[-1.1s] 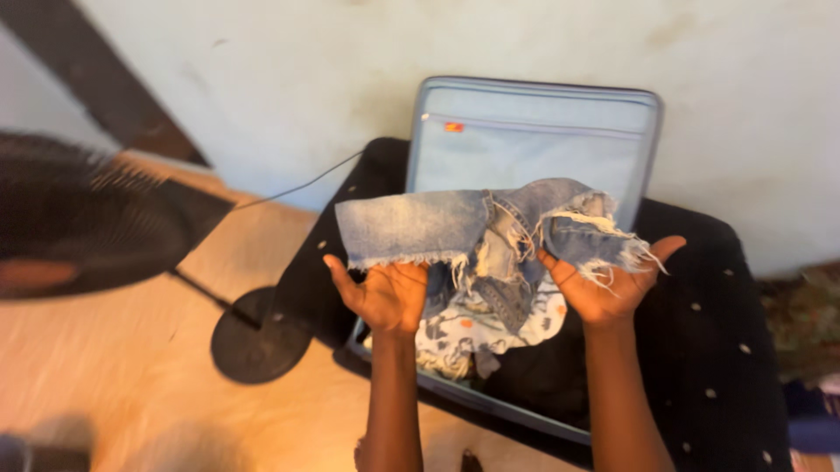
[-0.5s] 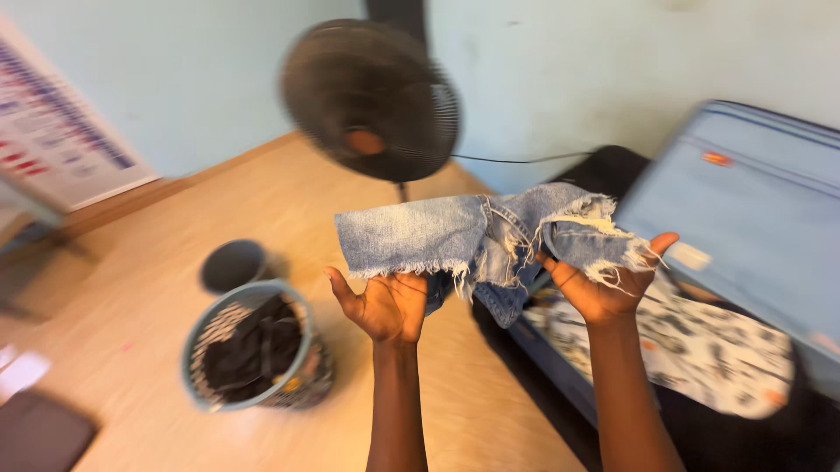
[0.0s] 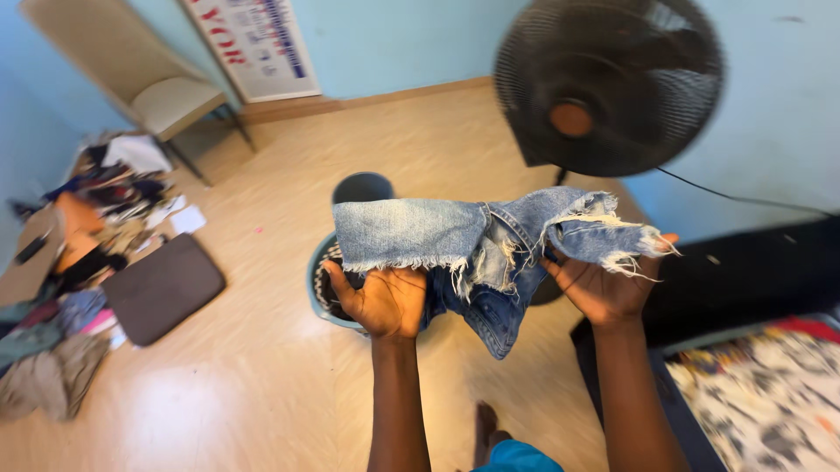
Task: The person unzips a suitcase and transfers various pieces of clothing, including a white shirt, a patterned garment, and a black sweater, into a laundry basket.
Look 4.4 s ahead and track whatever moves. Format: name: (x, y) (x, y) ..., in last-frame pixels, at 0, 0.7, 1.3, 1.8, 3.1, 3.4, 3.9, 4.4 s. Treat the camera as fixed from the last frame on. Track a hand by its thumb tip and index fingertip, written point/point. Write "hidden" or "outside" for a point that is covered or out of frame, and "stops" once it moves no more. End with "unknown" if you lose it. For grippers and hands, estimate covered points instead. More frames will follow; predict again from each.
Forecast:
ripped blue denim shorts: (488, 252) (331, 170) (327, 225) (347, 256) stops
white palm-print garment: (768, 400) (768, 400) (768, 400) (768, 400) (768, 400) (768, 400) (821, 415) outside
left hand: (325, 269)/(376, 222) (231, 188)/(266, 166) (295, 230)/(310, 233) (326, 261)/(340, 277) (689, 373)/(710, 414) (728, 382)/(738, 418) (741, 378)/(722, 391) outside
right hand: (676, 235)/(589, 207) (394, 152)/(390, 157) (358, 226)/(365, 229) (373, 256)/(377, 273) outside outside outside outside

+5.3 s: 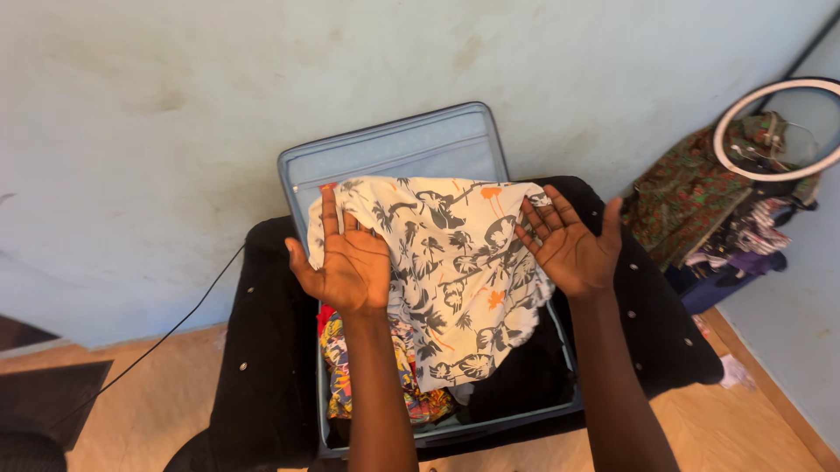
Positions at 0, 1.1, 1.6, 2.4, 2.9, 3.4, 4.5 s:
white palm-print garment: (449, 269) (327, 451) outside hidden outside outside outside
left hand: (289, 245)/(333, 183) outside unknown
right hand: (620, 203)/(545, 190) (464, 276)/(380, 290) outside unknown

